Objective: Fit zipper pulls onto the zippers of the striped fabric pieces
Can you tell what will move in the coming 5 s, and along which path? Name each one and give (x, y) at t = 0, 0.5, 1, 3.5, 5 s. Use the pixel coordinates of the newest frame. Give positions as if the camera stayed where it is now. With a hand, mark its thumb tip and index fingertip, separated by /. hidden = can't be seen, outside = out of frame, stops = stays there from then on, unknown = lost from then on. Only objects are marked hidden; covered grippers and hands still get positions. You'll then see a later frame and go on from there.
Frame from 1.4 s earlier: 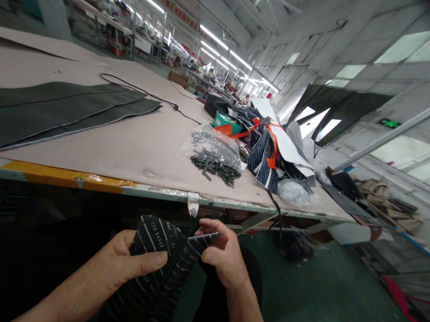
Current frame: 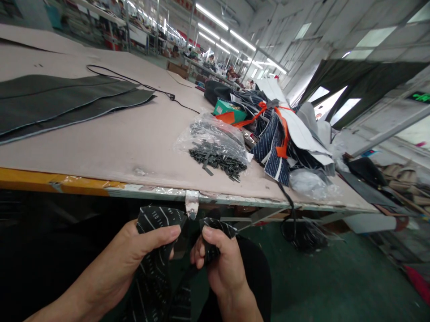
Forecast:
dark green striped zippered fabric piece: (168, 255) (174, 252) (177, 251) hidden hidden
dark green striped zippered fabric piece: (54, 98) (54, 98) (54, 98) outside (163, 231)
right hand: (205, 227)/(203, 253) (201, 225)/(198, 250) (199, 220)/(196, 248) unknown

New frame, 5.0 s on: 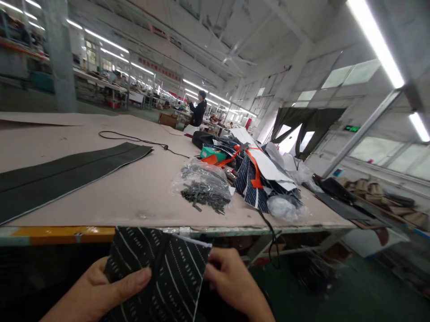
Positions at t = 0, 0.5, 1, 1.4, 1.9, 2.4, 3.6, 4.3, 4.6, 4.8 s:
dark green striped zippered fabric piece: (158, 277) (157, 284) (156, 292) (155, 299) (150, 303) (160, 301) (168, 298) (168, 287) (168, 284) (169, 283)
small dark zipper pull: hidden hidden (194, 212) (187, 251) stops
right hand: (197, 262)/(194, 273) (186, 200)/(190, 199) (198, 212)/(196, 215) (193, 253)/(185, 251) (185, 258)/(180, 251) (199, 246)/(196, 238) (182, 292)/(184, 293) (193, 259)/(194, 282) (192, 257)/(193, 282) (192, 255)/(191, 282)

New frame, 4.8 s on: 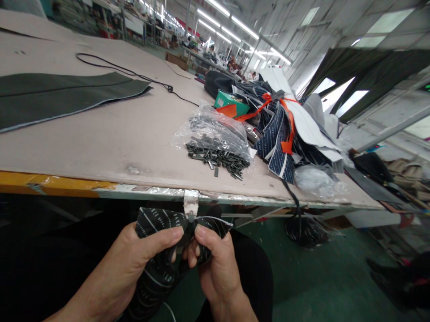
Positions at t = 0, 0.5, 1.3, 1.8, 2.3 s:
dark green striped zippered fabric piece: (165, 261) (167, 258) (173, 251) (170, 258) (170, 260)
left hand: (188, 227)/(183, 249) (189, 225)/(184, 245) (192, 218)/(186, 234) (190, 228)/(188, 241) (189, 231)/(186, 243)
right hand: (198, 229)/(196, 258) (197, 226)/(195, 253) (197, 219)/(192, 237) (197, 227)/(190, 243) (198, 225)/(191, 246)

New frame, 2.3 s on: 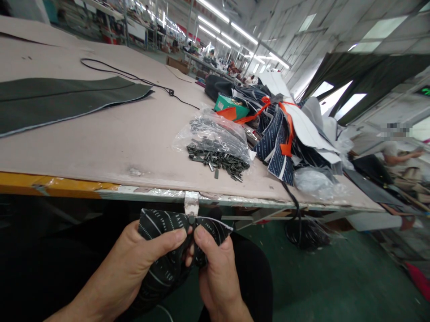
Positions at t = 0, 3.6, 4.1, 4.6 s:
dark green striped zippered fabric piece: (64, 100) hidden hidden (94, 317)
small dark zipper pull: hidden (193, 161) (199, 208) (190, 222)
right hand: (199, 227)/(192, 247) (204, 165)/(196, 165) (202, 208)/(197, 207) (188, 241)/(187, 247)

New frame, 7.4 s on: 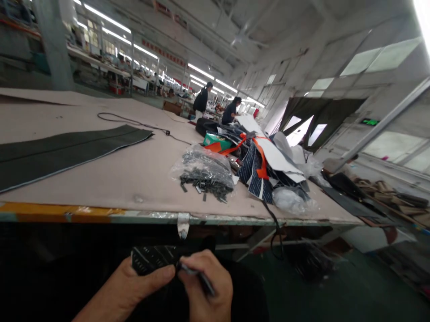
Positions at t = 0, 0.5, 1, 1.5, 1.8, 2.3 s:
dark green striped zippered fabric piece: hidden (157, 278) (162, 270) (164, 267) (164, 267) (166, 265)

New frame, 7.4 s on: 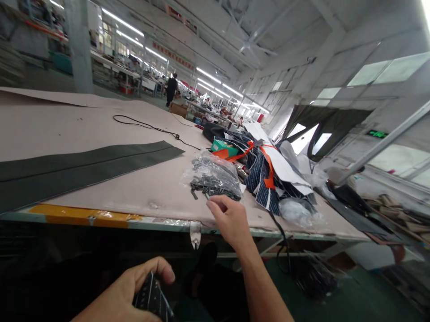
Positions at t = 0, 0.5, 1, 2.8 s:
dark green striped zippered fabric piece: (153, 300) hidden hidden (187, 282)
small dark zipper pull: hidden hidden (206, 236) (195, 244)
right hand: (209, 203)/(207, 203) (194, 188)/(193, 193) (212, 245)/(207, 241) (200, 282)/(200, 275)

